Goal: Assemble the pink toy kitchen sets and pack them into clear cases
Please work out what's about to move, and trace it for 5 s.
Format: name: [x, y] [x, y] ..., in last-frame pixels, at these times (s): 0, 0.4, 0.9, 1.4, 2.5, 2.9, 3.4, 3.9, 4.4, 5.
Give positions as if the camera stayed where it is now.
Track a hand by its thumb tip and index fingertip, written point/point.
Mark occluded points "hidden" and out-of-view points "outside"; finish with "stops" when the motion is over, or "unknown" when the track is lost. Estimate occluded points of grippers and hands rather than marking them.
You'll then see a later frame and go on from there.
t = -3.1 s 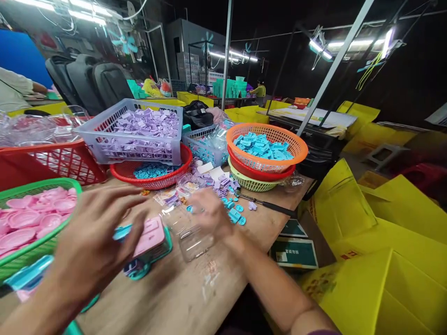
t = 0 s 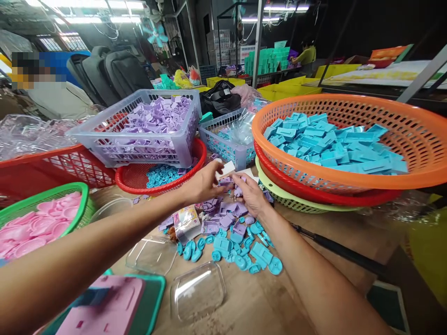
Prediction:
pink and teal toy kitchen set: [110, 306] [110, 306] [110, 306] [110, 306] [103, 328] outside [91, 323] [91, 323] [118, 317] [136, 299]
small purple plastic part: hidden hidden hidden hidden hidden outside outside outside [92, 323] [110, 309]
bunch of small purple parts: hidden hidden [228, 183] [228, 184] outside outside outside stops
left hand: [224, 192]/[226, 176] [200, 211]/[201, 212] [225, 187]/[220, 187] [224, 196]/[221, 197] outside outside outside outside outside outside/[101, 321]
right hand: [233, 175]/[232, 176] [233, 181]/[233, 179] [229, 178]/[234, 179] [231, 177]/[232, 174] outside/[150, 333] outside outside outside [101, 308]/[111, 304] [124, 306]/[124, 290]

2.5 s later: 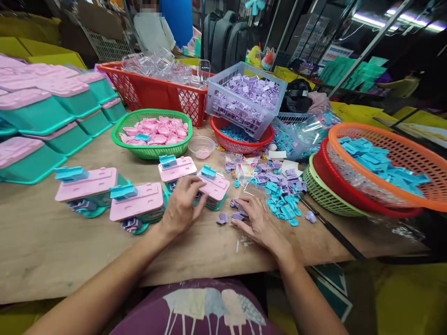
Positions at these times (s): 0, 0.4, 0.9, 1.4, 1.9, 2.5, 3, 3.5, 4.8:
small purple plastic part: hidden [227, 224] [227, 200] [223, 186] [219, 181] [223, 182] stops
small purple plastic part: hidden hidden hidden hidden hidden hidden hidden [234, 177] [182, 158]
bunch of small purple parts: [233, 214] [235, 218] [239, 223] stops
left hand: [209, 198]/[211, 186] [203, 201]/[204, 189] [223, 200]/[228, 195] [220, 190]/[224, 186] [214, 197]/[217, 183] [221, 199]/[221, 184] [228, 201]/[226, 184] [212, 180]/[216, 175] [182, 161]/[175, 158]
right hand: [234, 222]/[232, 204] [223, 229]/[223, 221] [232, 197]/[228, 199] [231, 186]/[227, 184] [224, 178]/[224, 180] [232, 184]/[230, 178] [236, 204]/[237, 204] [233, 185]/[234, 187] [184, 154]/[182, 156]

